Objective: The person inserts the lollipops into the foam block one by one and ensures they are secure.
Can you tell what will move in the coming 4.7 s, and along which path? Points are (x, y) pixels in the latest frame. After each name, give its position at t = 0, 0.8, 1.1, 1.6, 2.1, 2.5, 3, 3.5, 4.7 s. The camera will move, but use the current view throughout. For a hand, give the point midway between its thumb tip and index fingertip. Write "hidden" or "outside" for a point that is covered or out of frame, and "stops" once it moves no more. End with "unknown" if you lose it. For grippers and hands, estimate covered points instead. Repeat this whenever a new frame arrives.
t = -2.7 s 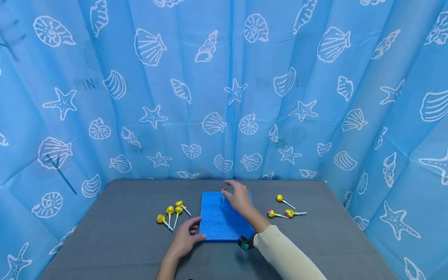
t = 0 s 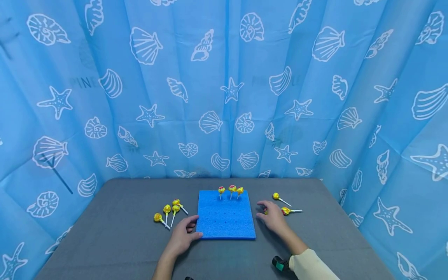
yellow and red lollipop: (267, 212) (266, 211) (266, 210) (260, 206) (255, 202) (252, 199) (245, 195) (241, 193) (222, 193)
right hand: (261, 210) (266, 210) (265, 209) (261, 205) (257, 202) (254, 198) (247, 194) (243, 191) (224, 191)

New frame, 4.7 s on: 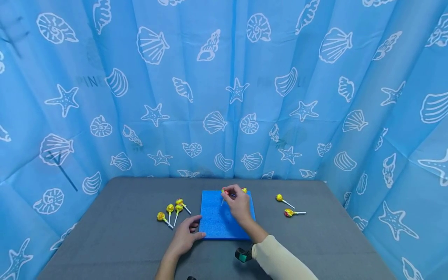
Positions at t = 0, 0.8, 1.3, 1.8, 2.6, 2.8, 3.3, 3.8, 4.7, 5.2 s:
yellow and red lollipop: (225, 194) (218, 193) (217, 193) stops
right hand: (228, 192) (221, 191) (219, 191) (217, 194) (217, 196) (218, 196) (225, 198) (236, 199) (254, 196) (261, 198)

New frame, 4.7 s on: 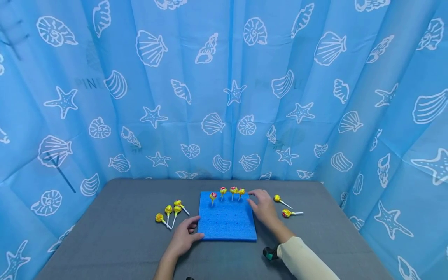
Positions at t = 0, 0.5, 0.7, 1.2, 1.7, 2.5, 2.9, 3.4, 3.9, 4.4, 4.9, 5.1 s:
yellow and red lollipop: (277, 198) (277, 198) (277, 198) (277, 198) (277, 198) (276, 199) (276, 200) (274, 196) (269, 195) (265, 195) (257, 196) (255, 197)
right hand: (252, 197) (259, 198) (262, 199) (269, 196) (274, 196) (276, 201) (277, 201) (275, 196) (270, 195) (265, 195) (259, 196) (256, 195)

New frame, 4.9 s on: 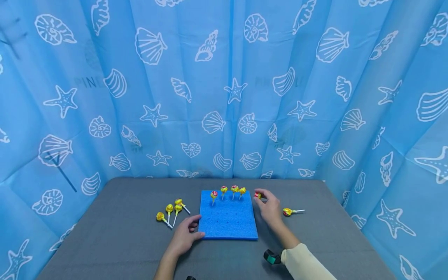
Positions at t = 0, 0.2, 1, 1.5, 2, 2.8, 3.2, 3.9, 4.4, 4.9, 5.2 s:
yellow and red lollipop: (258, 195) (256, 196) (244, 193) (238, 193) (235, 192) (234, 197) stops
right hand: (259, 195) (257, 194) (246, 192) (241, 192) (238, 191) (237, 194) (238, 195) (245, 198) (255, 201) (267, 203) (274, 203)

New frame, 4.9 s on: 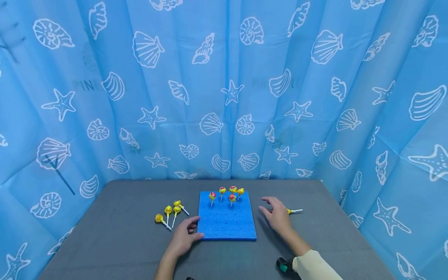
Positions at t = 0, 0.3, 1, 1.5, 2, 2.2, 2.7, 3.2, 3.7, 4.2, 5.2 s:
yellow and red lollipop: (288, 212) (288, 212) (288, 212) (284, 209) (286, 208) (283, 206) (275, 199) (265, 194) (255, 193) (247, 192) (240, 193)
right hand: (265, 203) (272, 203) (280, 208) (283, 210) (285, 209) (282, 206) (274, 199) (264, 193) (256, 190) (249, 189) (243, 191)

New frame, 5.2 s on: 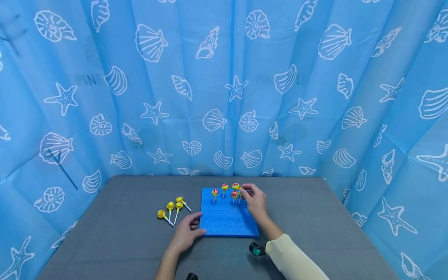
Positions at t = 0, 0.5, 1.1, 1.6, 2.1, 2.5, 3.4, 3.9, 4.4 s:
right hand: (246, 188) (244, 191) (244, 191) (250, 193) (257, 202) (256, 208) stops

